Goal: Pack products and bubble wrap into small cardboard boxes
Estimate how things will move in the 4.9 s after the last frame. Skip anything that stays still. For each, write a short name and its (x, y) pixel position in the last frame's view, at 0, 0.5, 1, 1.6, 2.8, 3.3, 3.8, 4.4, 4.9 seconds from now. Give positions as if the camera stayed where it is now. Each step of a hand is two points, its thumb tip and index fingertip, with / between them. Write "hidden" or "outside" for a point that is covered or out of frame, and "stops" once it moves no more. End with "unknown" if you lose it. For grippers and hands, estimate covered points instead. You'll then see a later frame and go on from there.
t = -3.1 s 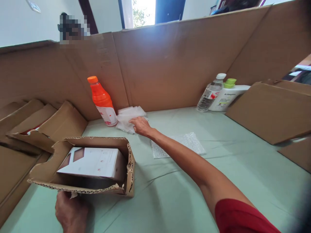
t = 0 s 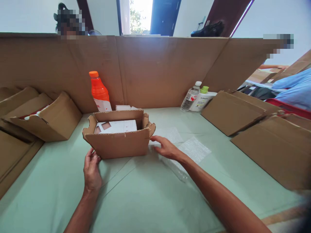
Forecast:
bubble wrap sheet: (190, 155) (190, 155) (190, 155) (190, 155) (167, 189) (167, 187) (159, 192) (158, 202) (150, 206)
rectangular bubble wrap sheet: (168, 135) (158, 116) (132, 105) (132, 110) stops
right hand: (154, 146)/(147, 139) (159, 118)/(156, 118) (144, 117)/(141, 119) (149, 135)/(145, 136) (186, 197)/(179, 188) (176, 212)/(166, 206) (174, 216)/(167, 207) (169, 218)/(163, 208) (160, 216)/(156, 206)

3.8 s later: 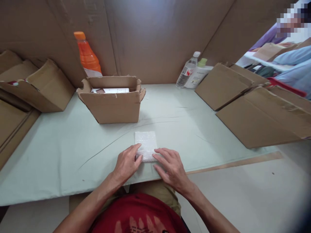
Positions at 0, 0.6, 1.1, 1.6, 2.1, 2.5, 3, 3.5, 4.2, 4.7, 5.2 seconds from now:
cardboard box with white product carton: (113, 100) (113, 100) (113, 100) (113, 100) (113, 100) (113, 100) (113, 100) (113, 100) (103, 117) (25, 125) outside
bubble wrap sheet: (146, 146) (145, 153) (138, 154) (145, 156) (150, 117) (136, 84) (133, 90) (132, 92) (128, 110) hidden hidden
left hand: (139, 155)/(141, 145) (136, 155)/(138, 146) (137, 158)/(129, 141) (141, 162)/(137, 140) (122, 131)/(123, 122) (121, 133)/(125, 127) (122, 132)/(126, 128) (94, 119)/(85, 110) (86, 139)/(79, 131) (38, 151)/(12, 150) (34, 144)/(8, 143)
right hand: (156, 161)/(152, 155) (152, 162)/(149, 156) (145, 160)/(143, 155) (150, 148)/(149, 148) (159, 112)/(160, 111) (140, 75)/(140, 75) (132, 85)/(132, 87) (145, 104)/(146, 99) (132, 129)/(132, 126) (73, 117)/(69, 109) (60, 127)/(57, 118)

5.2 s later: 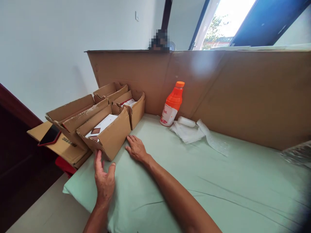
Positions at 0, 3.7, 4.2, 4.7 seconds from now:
left hand: (113, 160)/(100, 150) (190, 212)/(187, 185) (189, 212)/(187, 184) (188, 209)/(187, 186)

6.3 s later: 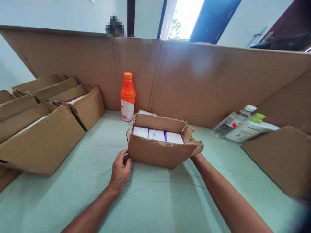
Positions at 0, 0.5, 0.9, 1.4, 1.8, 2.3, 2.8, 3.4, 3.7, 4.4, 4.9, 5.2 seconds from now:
cardboard box with purple-white packs: (161, 142) (163, 139) (161, 141) (157, 146) (157, 146) (157, 146) (157, 146) (157, 146) (159, 146) (166, 146) (164, 142) (164, 140)
rectangular bubble wrap sheet: hidden hidden hidden (200, 208) (178, 199) (174, 204) (164, 208) (156, 205) stops
left hand: (130, 158)/(130, 149) (129, 158)/(130, 148) (129, 158)/(131, 148) (126, 159)/(126, 149) (138, 188)/(136, 171) (149, 179)/(151, 172) (134, 192)/(140, 194) (125, 160)/(122, 146) (130, 157)/(130, 148) (136, 163)/(133, 151) (137, 164)/(132, 148) (134, 160)/(132, 148)

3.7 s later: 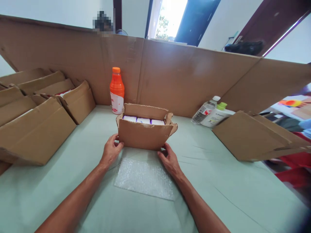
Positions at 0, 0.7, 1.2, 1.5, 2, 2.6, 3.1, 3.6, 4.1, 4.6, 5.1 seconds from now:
cardboard box with purple-white packs: (145, 128) (151, 128) (150, 126) (149, 125) (149, 128) (149, 128) (149, 128) (149, 128) (149, 128) (149, 128) (155, 126)
rectangular bubble wrap sheet: (145, 178) (145, 178) (145, 178) (145, 178) (143, 177) (144, 180) (152, 187) (155, 110) (150, 118) (154, 118) (154, 118)
left hand: (122, 142)/(121, 135) (127, 147)/(125, 138) (128, 147)/(124, 136) (125, 143)/(123, 134) (129, 179)/(136, 178) (122, 176)/(125, 173) (125, 181)/(133, 182) (133, 110)/(133, 113) (133, 115)/(132, 117) (144, 111)/(139, 118) (134, 133)/(133, 121)
right hand: (159, 151)/(159, 141) (163, 153)/(164, 146) (161, 155)/(164, 142) (164, 152)/(166, 139) (156, 185)/(150, 176) (164, 181)/(163, 176) (171, 185)/(164, 181) (173, 115)/(167, 113) (169, 124)/(169, 126) (170, 110)/(167, 118) (169, 136)/(170, 131)

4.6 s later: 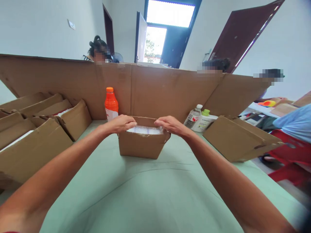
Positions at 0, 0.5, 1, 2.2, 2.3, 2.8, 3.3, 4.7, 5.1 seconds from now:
cardboard box with purple-white packs: (143, 138) (147, 137) (98, 150) (86, 120) stops
cardboard box with white product: (239, 138) (239, 138) (239, 138) (239, 138) (239, 138) (239, 138) (236, 139) (172, 145) (172, 145)
rectangular bubble wrap sheet: (144, 130) (145, 130) (94, 145) (86, 112) stops
left hand: (135, 125)/(132, 131) (129, 146)/(127, 134) (84, 195)/(76, 171) (97, 145)/(93, 139) (100, 147)/(100, 141) (136, 176)/(138, 163) outside/(197, 218) (123, 159)/(127, 154) (118, 151)/(117, 146)
right hand: (157, 122)/(157, 129) (160, 145)/(162, 140) (122, 143)/(123, 131) (93, 163)/(96, 155) (97, 177)/(99, 166) (209, 145)/(209, 139) (233, 131)/(239, 138) (125, 147)/(126, 136) (126, 140)/(130, 133)

